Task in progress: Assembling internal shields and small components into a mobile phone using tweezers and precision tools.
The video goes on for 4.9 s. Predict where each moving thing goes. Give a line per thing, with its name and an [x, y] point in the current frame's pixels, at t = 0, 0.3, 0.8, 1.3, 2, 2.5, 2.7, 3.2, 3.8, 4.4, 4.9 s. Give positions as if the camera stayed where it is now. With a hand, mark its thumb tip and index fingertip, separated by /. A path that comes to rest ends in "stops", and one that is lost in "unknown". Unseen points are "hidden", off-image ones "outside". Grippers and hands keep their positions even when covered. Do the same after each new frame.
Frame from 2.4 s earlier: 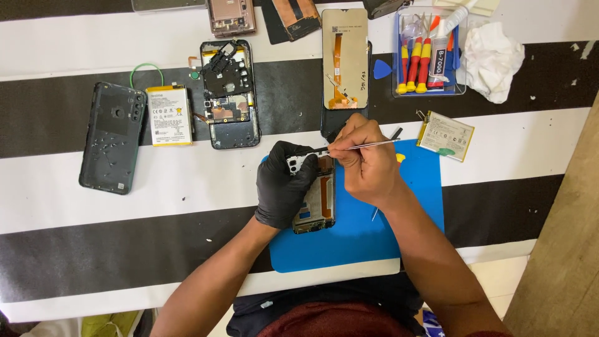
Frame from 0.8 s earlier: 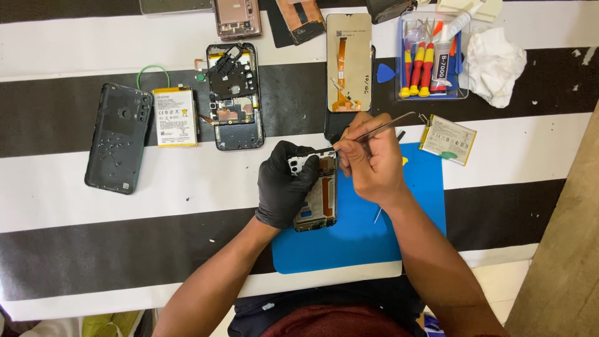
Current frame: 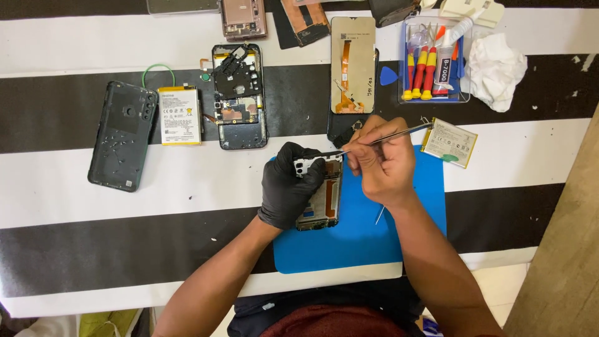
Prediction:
metal tweezers: [386, 139] [384, 139] [380, 145] [380, 143] [380, 140] [377, 132] [375, 130] [371, 129] stops
right hand: [357, 139]/[365, 142] [355, 140]/[362, 142] [351, 142]/[357, 146] [351, 142]/[357, 145] [352, 141]/[359, 145] [353, 137]/[358, 137] [352, 136]/[357, 135] [350, 136]/[353, 134] [354, 132]/[359, 132] [349, 136]/[357, 132] [348, 135]/[353, 132]

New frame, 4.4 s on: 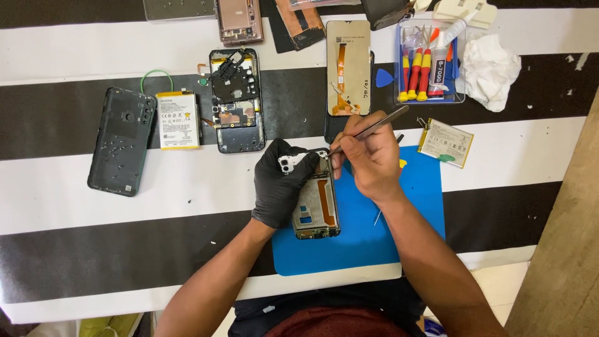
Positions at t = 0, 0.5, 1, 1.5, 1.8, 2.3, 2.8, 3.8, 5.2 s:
metal tweezers: [366, 132] [365, 132] [365, 132] [364, 131] [362, 131] [365, 148] [360, 145] [364, 143] [356, 145]
right hand: [346, 138]/[353, 134] [344, 136]/[349, 134] [343, 136]/[349, 134] [345, 135]/[350, 133] [344, 135]/[349, 133] [340, 143]/[348, 143] [335, 141]/[342, 141] [339, 139]/[349, 140] [335, 140]/[340, 142]

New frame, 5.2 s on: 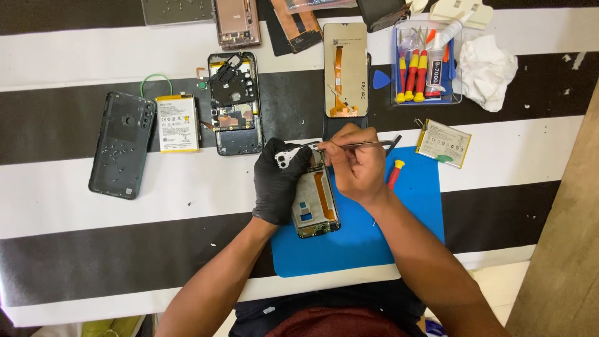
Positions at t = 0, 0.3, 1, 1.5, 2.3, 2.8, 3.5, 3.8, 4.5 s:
metal tweezers: [354, 146] [356, 144] [351, 143] [348, 141] [348, 148] [343, 153] [346, 152] stops

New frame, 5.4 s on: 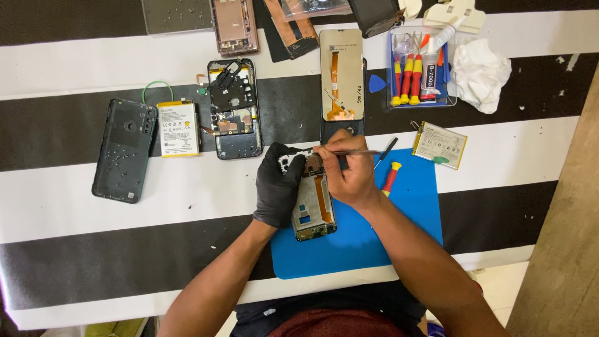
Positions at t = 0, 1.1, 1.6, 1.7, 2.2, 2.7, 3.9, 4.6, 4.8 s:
metal tweezers: [344, 153] [403, 159] [387, 137] [391, 139] [383, 139] [379, 140] [379, 139] [390, 137] [396, 139]
left hand: [301, 155]/[295, 153] [313, 157]/[308, 151] stops
right hand: [322, 147]/[326, 150] [387, 159]/[395, 156] [370, 135]/[380, 133] [372, 135]/[379, 135] [363, 138]/[369, 137] [361, 138]/[370, 138] [363, 136]/[371, 137] [371, 133]/[376, 135] [372, 136]/[380, 138]

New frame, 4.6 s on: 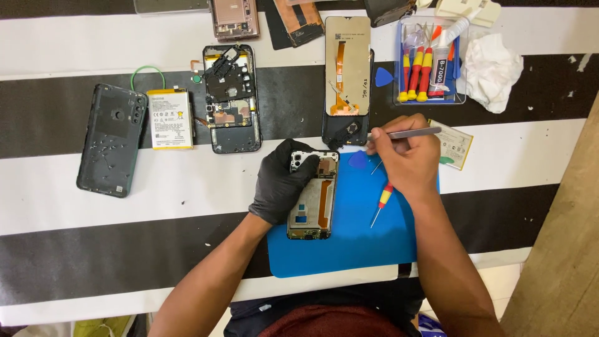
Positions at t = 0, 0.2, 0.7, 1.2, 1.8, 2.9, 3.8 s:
open phone chassis with orange flex cable: [313, 195] [313, 196] [316, 198] [318, 205] stops
metal tweezers: [397, 136] [403, 139] [379, 153] [371, 154] stops
left hand: [314, 154]/[311, 148] [316, 153]/[312, 147] [319, 156]/[320, 151] [333, 169]/[331, 161] [335, 172]/[323, 179] [339, 175]/[326, 168] [335, 174]/[328, 170]
right hand: [376, 131]/[382, 134] [378, 135]/[386, 137] [352, 152]/[361, 153] [345, 153]/[357, 154] stops

